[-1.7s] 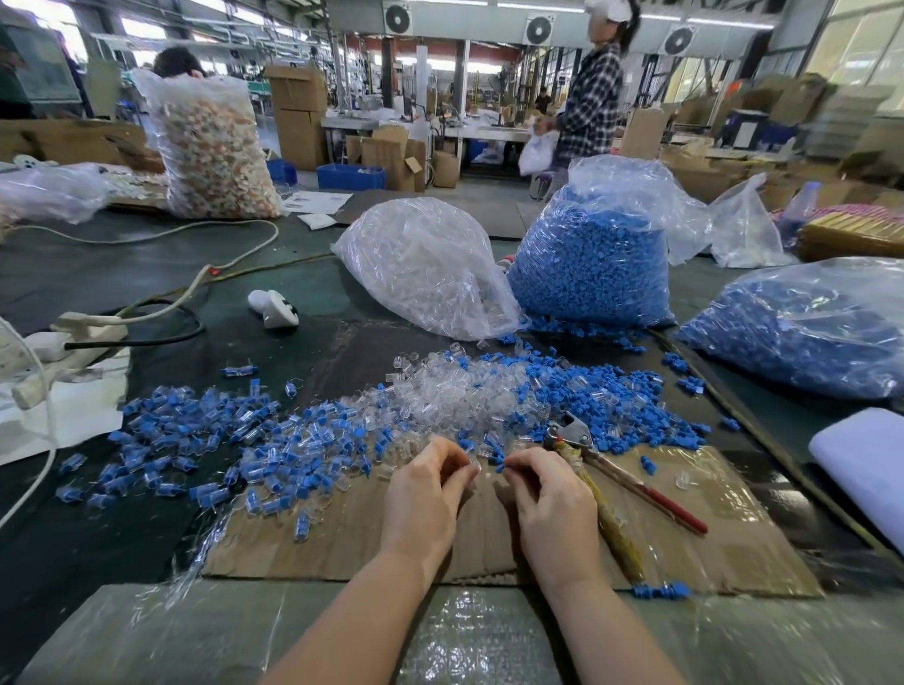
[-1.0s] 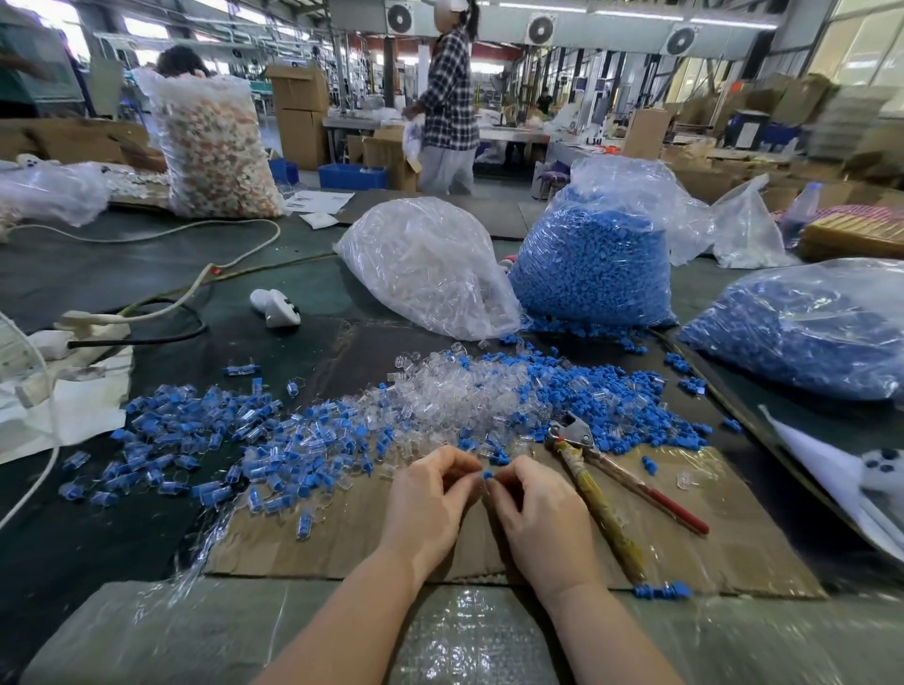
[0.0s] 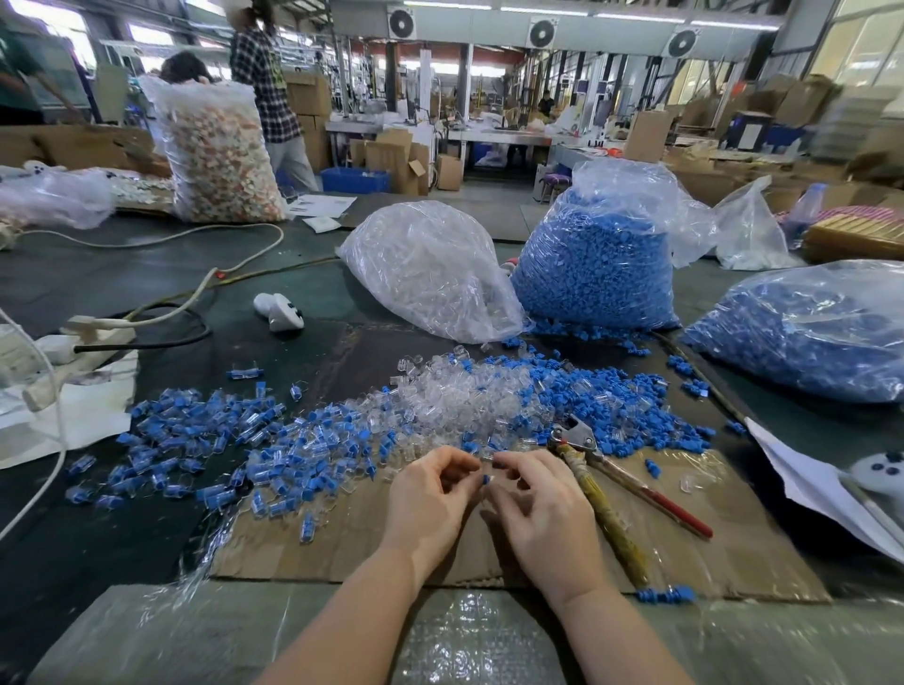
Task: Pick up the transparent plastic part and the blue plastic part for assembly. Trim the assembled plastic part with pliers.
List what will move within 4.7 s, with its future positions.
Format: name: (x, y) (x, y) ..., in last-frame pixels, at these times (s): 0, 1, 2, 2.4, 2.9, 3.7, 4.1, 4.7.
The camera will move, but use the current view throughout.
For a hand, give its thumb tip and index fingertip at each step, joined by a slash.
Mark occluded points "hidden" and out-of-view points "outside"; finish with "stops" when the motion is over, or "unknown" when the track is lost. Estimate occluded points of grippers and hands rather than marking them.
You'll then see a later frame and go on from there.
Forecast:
pliers with red and yellow handles: (607, 484) (550, 460) (512, 485) (515, 485) (527, 471) (583, 458) (605, 470) (605, 470)
small blue plastic part: (486, 479) hidden (460, 436) (462, 437) hidden hidden hidden hidden
small transparent plastic part: (479, 473) hidden (456, 436) (457, 437) hidden hidden hidden hidden
left hand: (483, 473)/(488, 469) (467, 448)/(467, 441) (451, 437)/(453, 432) (452, 439)/(455, 432) (420, 424)/(424, 422) (416, 433)/(426, 409) (437, 458)/(444, 411) (468, 466)/(475, 447)
right hand: (491, 484)/(492, 458) (538, 448)/(533, 473) (521, 525)/(510, 519) (513, 513)/(507, 519) (525, 505)/(504, 440) (574, 458)/(594, 424) (513, 462)/(499, 428) (518, 475)/(509, 472)

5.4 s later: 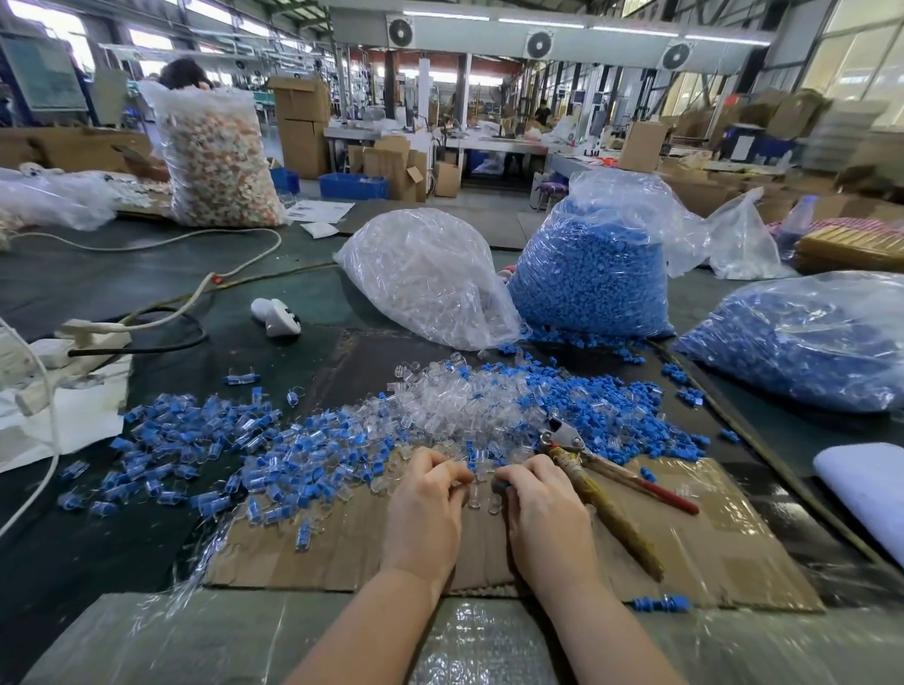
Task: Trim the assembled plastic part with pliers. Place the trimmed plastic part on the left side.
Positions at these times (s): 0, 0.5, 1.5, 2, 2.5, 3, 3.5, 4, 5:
pliers with red and yellow handles: (602, 479) (602, 479) (602, 479) (602, 479) (602, 479) (602, 479) (602, 479) (602, 479) (579, 445)
small blue plastic part: hidden hidden (502, 478) (484, 477) (486, 488) (482, 489) (483, 490) (483, 487) hidden
left hand: (471, 476)/(474, 460) (481, 477)/(482, 468) (486, 481)/(489, 465) (465, 479)/(478, 461) (478, 489)/(490, 482) (473, 482)/(487, 475) (474, 484)/(489, 478) (477, 485)/(484, 479) (458, 457)/(459, 451)
right hand: (513, 489)/(494, 475) (513, 485)/(497, 465) (513, 475)/(504, 468) (490, 481)/(494, 490) (480, 489)/(491, 503) (474, 497)/(474, 480) (469, 499)/(475, 484) (487, 495)/(491, 473) (566, 438)/(587, 464)

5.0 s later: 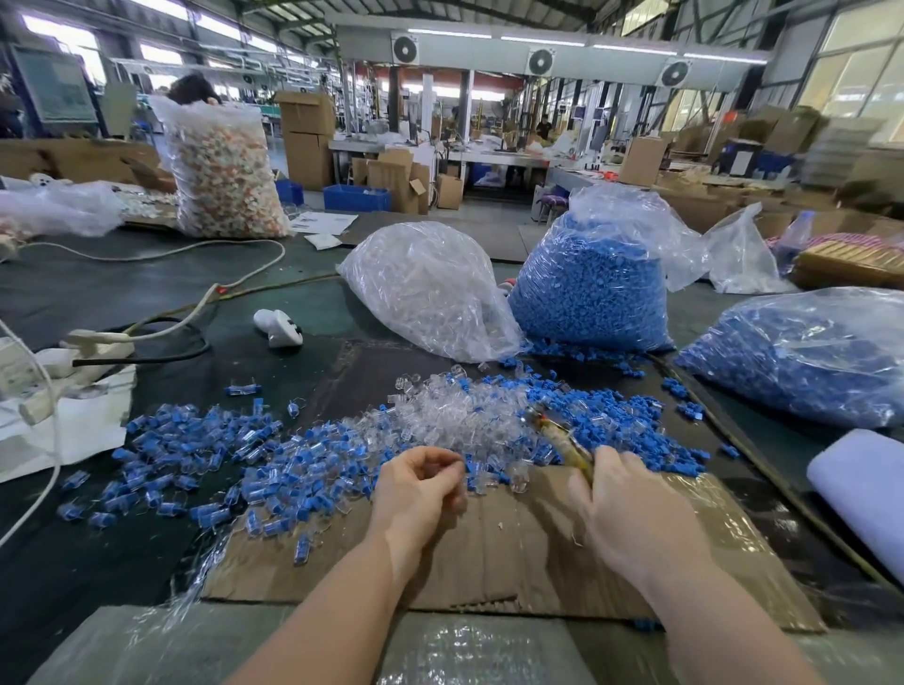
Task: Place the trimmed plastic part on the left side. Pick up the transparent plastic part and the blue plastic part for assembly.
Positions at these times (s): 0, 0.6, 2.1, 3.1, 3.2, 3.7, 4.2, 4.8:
pliers with red and yellow handles: (579, 460) (505, 493) (597, 478) (610, 492) stops
left hand: (458, 470)/(459, 465) (439, 444)/(441, 439) (425, 460)/(433, 444) (493, 501)/(499, 491) (484, 499)/(487, 498) (477, 496)/(485, 489) (475, 495)/(487, 482) (476, 498)/(488, 492)
right hand: (566, 453)/(586, 479) (516, 536)/(503, 526) (576, 483)/(606, 435) (488, 497)/(489, 486) (494, 483)/(493, 476) (505, 465)/(497, 463) (505, 487)/(504, 487) (491, 516)/(488, 506)

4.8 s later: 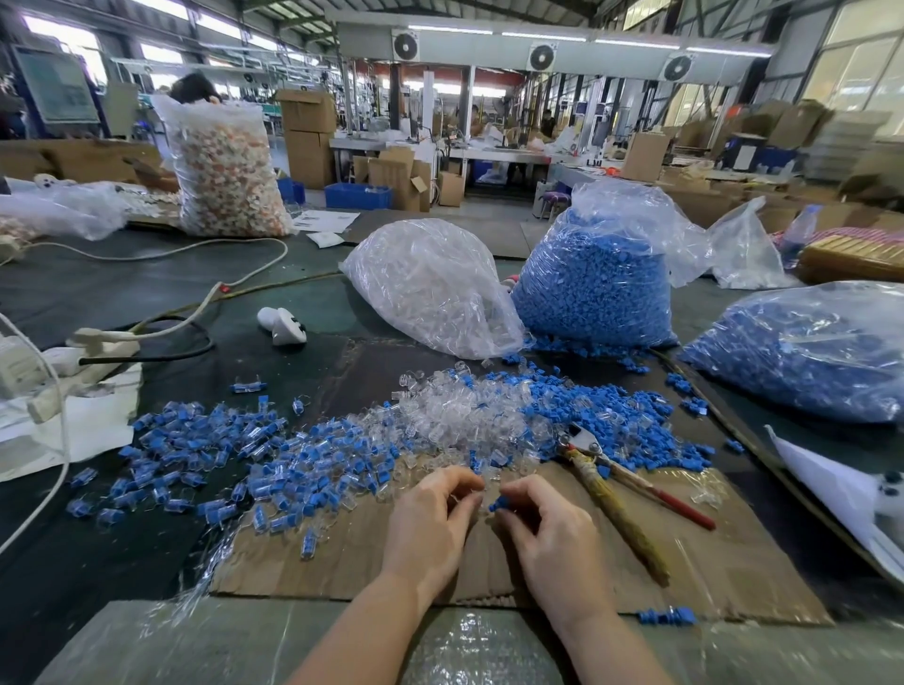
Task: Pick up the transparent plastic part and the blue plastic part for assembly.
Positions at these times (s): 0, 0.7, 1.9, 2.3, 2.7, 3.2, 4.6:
pliers with red and yellow handles: (616, 486) (616, 486) (616, 486) (616, 486) (609, 486) (534, 477) (507, 499)
small blue plastic part: (497, 504) (492, 508) (491, 505) (486, 500) (487, 496) (470, 443) (458, 450)
small transparent plastic part: (482, 491) (484, 504) (485, 499) (481, 495) (481, 491) (466, 441) (454, 451)
left hand: (481, 493)/(493, 488) (485, 504)/(494, 497) (485, 504)/(492, 493) (483, 498)/(487, 491) (481, 496)/(486, 487) (469, 442)/(469, 436) (450, 453)/(450, 448)
right hand: (496, 511)/(493, 502) (496, 519)/(498, 518) (484, 517)/(481, 498) (530, 489)/(548, 448) (594, 484)/(635, 473) (519, 469)/(530, 504) (507, 528)/(510, 538)

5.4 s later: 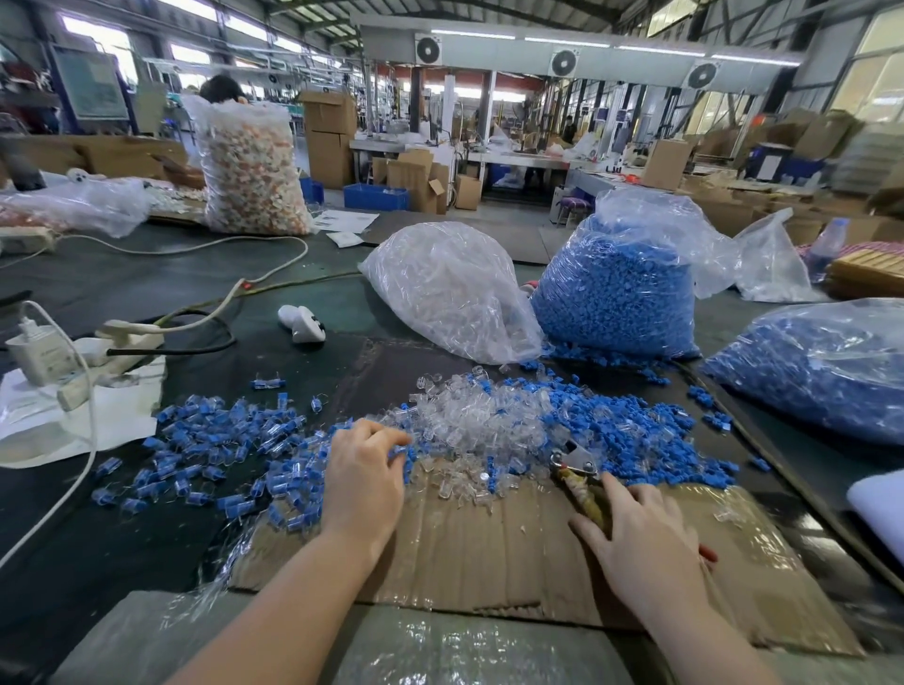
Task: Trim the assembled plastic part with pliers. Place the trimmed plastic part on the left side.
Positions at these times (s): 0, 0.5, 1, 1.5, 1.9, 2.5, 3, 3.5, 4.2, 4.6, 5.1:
small blue plastic part: hidden hidden hidden hidden (516, 486) (495, 498) (492, 503) (494, 502) (493, 506) (491, 501) (488, 473)
small transparent plastic part: hidden hidden hidden (478, 490) (479, 490) (484, 495) (485, 497) (487, 496) (486, 499) (487, 495) (483, 470)
left hand: (403, 446)/(406, 425) (505, 500)/(503, 474) (477, 491)/(484, 470) (480, 488)/(487, 488) (479, 489)/(490, 480) (486, 497)/(492, 490) (484, 493)/(497, 494) (484, 494)/(496, 490) (486, 494)/(497, 491) (489, 498)/(494, 491) (486, 477)/(487, 473)
right hand: (566, 500)/(604, 455) (544, 478)/(524, 438) (538, 468)/(516, 450) (520, 470)/(514, 465) (532, 497)/(516, 476) (498, 513)/(509, 519) (486, 515)/(498, 504) (486, 511)/(502, 517) (486, 511)/(497, 508) (490, 517)/(501, 499) (580, 498)/(615, 478)

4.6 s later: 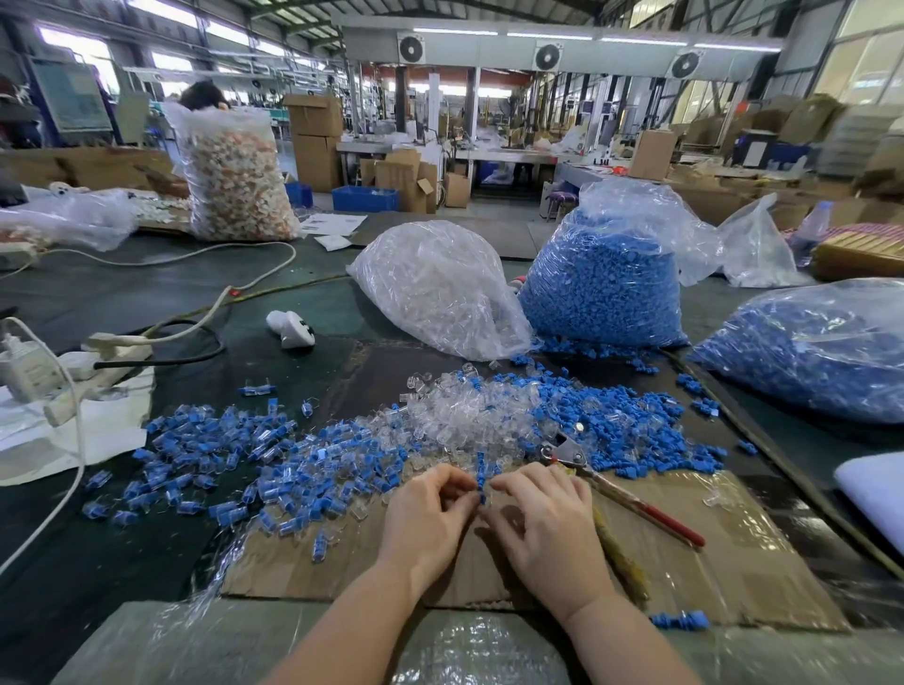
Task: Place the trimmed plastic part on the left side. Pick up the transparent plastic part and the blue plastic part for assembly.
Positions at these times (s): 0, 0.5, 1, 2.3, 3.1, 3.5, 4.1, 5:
pliers with red and yellow handles: (600, 496) (584, 488) (542, 476) (529, 485) (595, 488) (607, 496) stops
small blue plastic part: (482, 497) (477, 470) (473, 443) hidden hidden hidden hidden hidden
small transparent plastic part: (477, 491) (473, 466) (469, 442) hidden hidden hidden hidden hidden
left hand: (480, 494)/(484, 487) (477, 473)/(477, 469) (471, 441)/(471, 436) (447, 443)/(450, 438) (453, 458)/(460, 437) (456, 473)/(466, 434) (471, 479)/(478, 444) (464, 484)/(477, 459)
right hand: (481, 512)/(492, 495) (570, 489)/(605, 469) (520, 454)/(536, 498) (521, 520)/(504, 501) (574, 486)/(597, 454) (631, 458)/(617, 420) (634, 454)/(614, 439) (528, 471)/(512, 459)

